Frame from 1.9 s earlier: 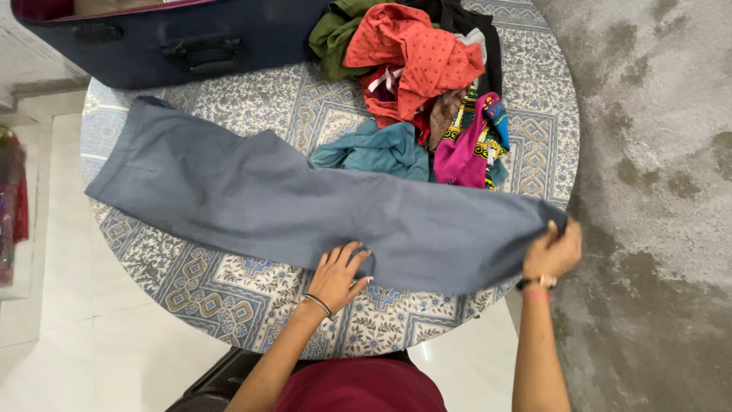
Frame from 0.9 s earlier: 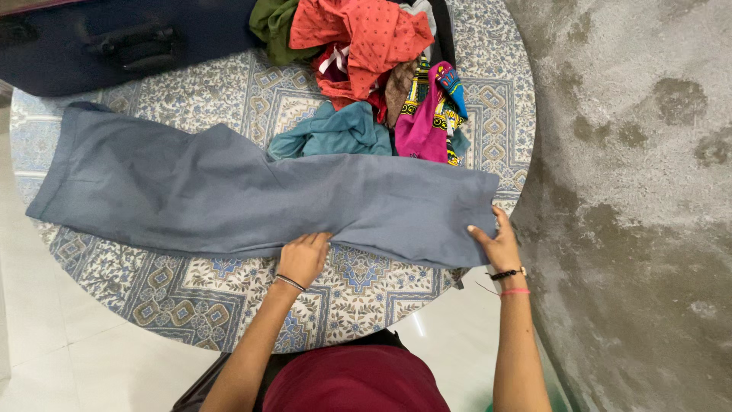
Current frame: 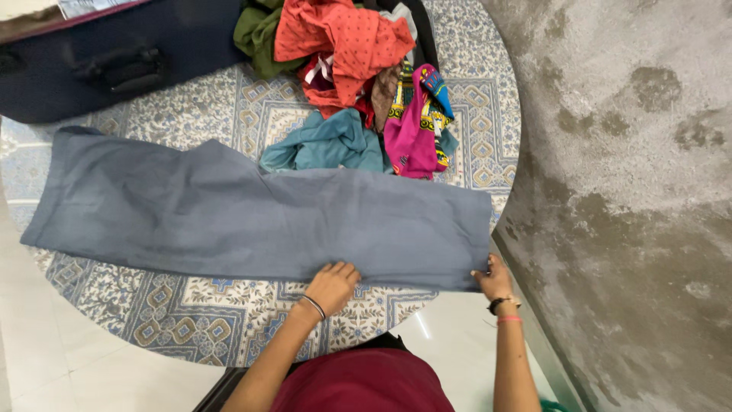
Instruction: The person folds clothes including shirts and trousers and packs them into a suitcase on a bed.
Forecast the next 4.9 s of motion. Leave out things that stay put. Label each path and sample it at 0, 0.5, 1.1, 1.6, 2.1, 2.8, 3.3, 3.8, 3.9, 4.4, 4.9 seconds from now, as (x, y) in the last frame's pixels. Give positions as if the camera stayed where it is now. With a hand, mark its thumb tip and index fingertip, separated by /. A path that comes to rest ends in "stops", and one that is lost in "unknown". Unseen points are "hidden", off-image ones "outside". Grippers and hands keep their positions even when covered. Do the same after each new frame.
left hand: (352, 284)/(356, 276) (338, 250)/(343, 242) (276, 201)/(284, 169) (206, 159)/(203, 152) (203, 134)/(206, 135) (223, 152)/(211, 134) (296, 201)/(288, 168) (334, 215)/(321, 182) (340, 217)/(330, 182) (341, 209)/(338, 174) (330, 181)/(330, 168)
right hand: (470, 271)/(480, 253) (389, 211)/(388, 190) (338, 210)/(331, 204) (330, 226)/(326, 213) (338, 182)/(341, 179) (357, 183)/(358, 177) (357, 178)/(363, 173) (393, 214)/(400, 206) (408, 217)/(416, 211) (460, 208)/(473, 197) (459, 196)/(468, 188)

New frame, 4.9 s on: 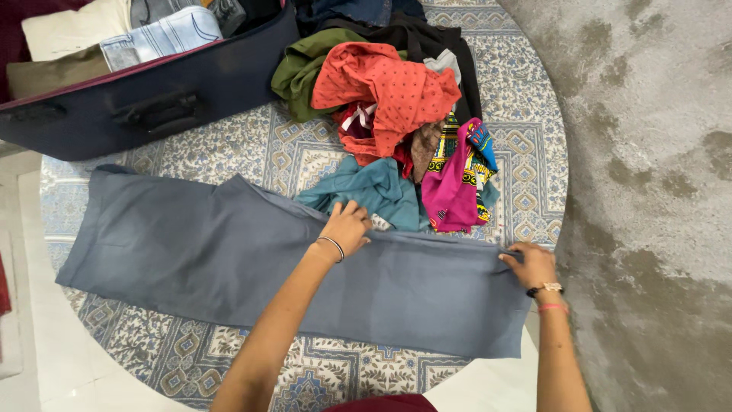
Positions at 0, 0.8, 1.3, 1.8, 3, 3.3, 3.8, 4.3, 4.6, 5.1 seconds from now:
blue-grey trousers: (291, 269) (298, 248) (287, 242) (297, 242) (282, 244) (260, 240) (257, 240) (206, 235) (191, 233) (241, 236)
left hand: (365, 241)/(366, 226) (319, 196)/(313, 185) (391, 302)/(394, 283) (386, 302)/(392, 295) (201, 294)/(198, 293) (121, 249)/(99, 237) (107, 254)/(94, 257) (55, 265)/(50, 272) (46, 265)/(26, 258) (156, 218)/(150, 192)
right hand: (500, 257)/(509, 248) (533, 206)/(531, 200) (514, 269)/(529, 270) (515, 279)/(537, 281) (233, 315)/(240, 302) (196, 273)/(198, 267) (151, 183)/(154, 169) (90, 182)/(96, 179) (79, 189)/(70, 175) (214, 170)/(219, 165)

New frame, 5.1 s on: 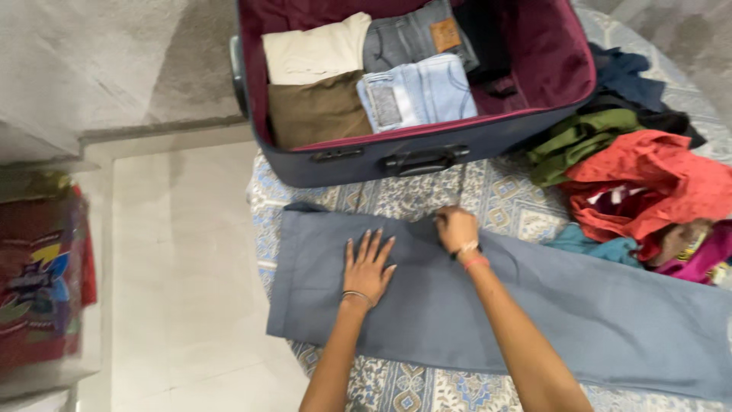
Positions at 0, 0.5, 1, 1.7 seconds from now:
blue-grey trousers: (486, 302) (486, 304) (489, 300) (502, 308)
left hand: (394, 265)/(392, 237) (391, 265)/(389, 237) (390, 264)/(381, 232) (406, 299)/(400, 269)
right hand: (436, 219)/(438, 213) (434, 225)/(439, 216) (409, 301)/(405, 272) (423, 318)/(434, 290)

